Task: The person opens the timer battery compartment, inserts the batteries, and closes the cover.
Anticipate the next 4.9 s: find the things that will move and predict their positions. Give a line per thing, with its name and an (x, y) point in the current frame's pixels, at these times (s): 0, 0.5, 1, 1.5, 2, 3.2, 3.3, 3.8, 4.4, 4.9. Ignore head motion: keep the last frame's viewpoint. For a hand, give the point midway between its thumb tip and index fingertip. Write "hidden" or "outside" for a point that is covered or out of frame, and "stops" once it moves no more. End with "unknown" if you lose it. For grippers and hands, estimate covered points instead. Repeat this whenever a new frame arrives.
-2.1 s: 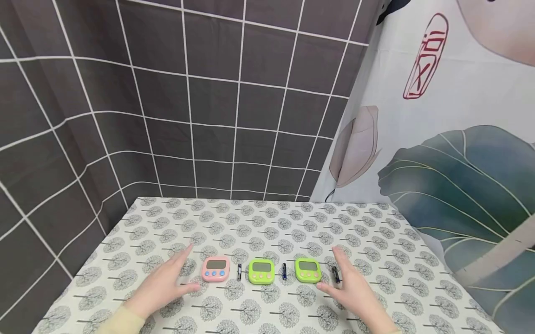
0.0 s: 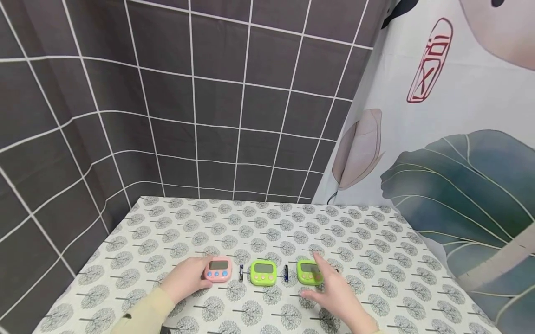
right hand: (312, 273) (305, 273) (300, 272) (291, 271) (285, 272) (265, 273) (263, 273) (254, 271) (248, 271) (244, 268)

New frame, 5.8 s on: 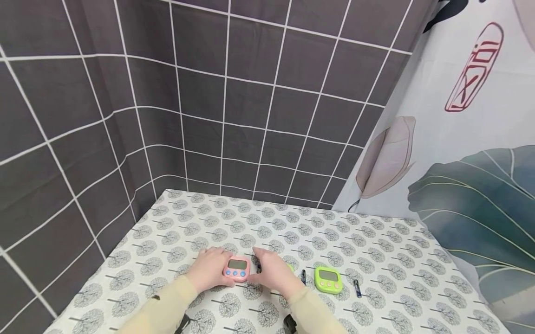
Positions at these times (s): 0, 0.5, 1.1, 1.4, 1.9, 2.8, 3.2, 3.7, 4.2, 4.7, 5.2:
pink digital timer: (237, 268) (237, 268) (237, 267) (237, 268) (239, 269) (253, 268) (256, 267) stops
left hand: (237, 273) (237, 274) (238, 272) (238, 272) (239, 272) (254, 268) stops
right hand: (253, 265) (245, 270) (243, 274) (244, 276) (245, 274) (260, 266) (263, 264) (266, 259) (262, 264) (258, 270) (258, 268)

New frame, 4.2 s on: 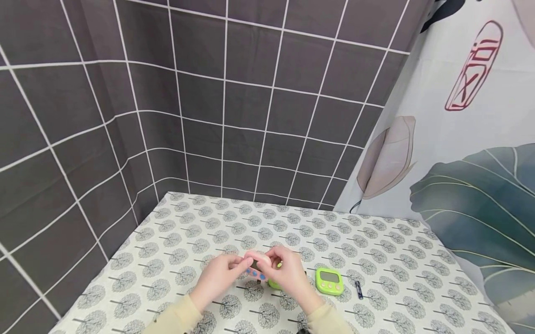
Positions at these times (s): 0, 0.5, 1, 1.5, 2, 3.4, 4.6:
right hand: (262, 265) (259, 271) (258, 269) (255, 272) (252, 275) (262, 261) (260, 271)

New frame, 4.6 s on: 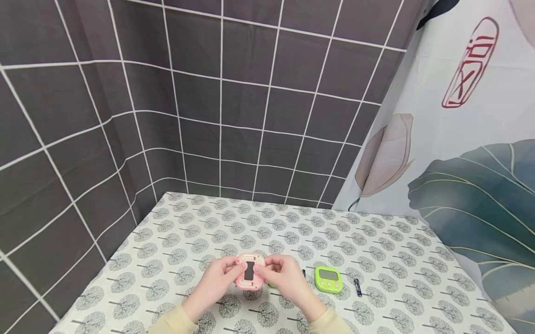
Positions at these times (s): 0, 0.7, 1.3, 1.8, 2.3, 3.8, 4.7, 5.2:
pink digital timer: (250, 271) (250, 271) (247, 270) (246, 269) (243, 268) (239, 269) stops
pink battery cover: (259, 272) (261, 273) (261, 268) (260, 274) (260, 282) (258, 313) stops
left hand: (250, 265) (250, 265) (248, 262) (247, 262) (243, 261) (241, 263) stops
right hand: (259, 270) (260, 273) (262, 267) (261, 267) (261, 274) (261, 309) (260, 302) (265, 277)

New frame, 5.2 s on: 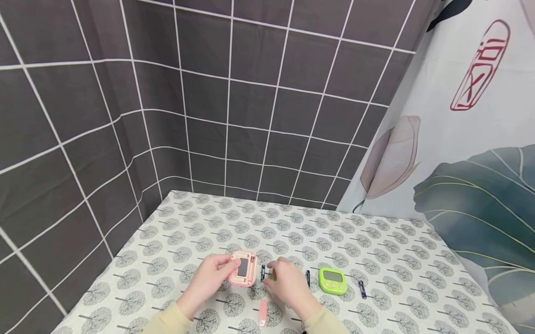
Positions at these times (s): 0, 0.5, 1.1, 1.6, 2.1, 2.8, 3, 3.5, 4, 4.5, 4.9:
dark blue AAA battery: (262, 273) (262, 273) (263, 271) (263, 271) (263, 269) (262, 265) (265, 263) (266, 259) (262, 264) (259, 269) (256, 271)
right hand: (269, 277) (266, 276) (262, 275) (261, 277) (261, 270) (261, 270) (264, 269) (265, 263) (261, 268) (258, 272) (258, 278)

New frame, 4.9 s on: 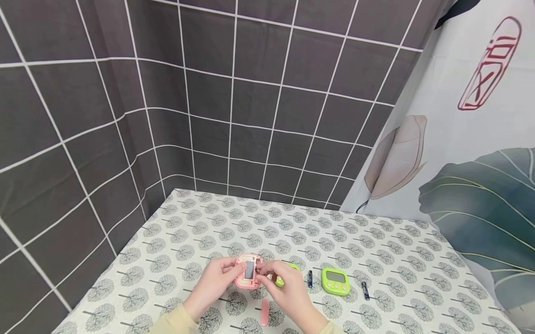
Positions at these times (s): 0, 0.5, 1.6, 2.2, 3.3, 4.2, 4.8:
left hand: (250, 265) (250, 268) (256, 273) (256, 274) (254, 272) stops
right hand: (260, 278) (258, 273) (260, 278) (261, 279) (261, 277) (267, 313) (266, 316)

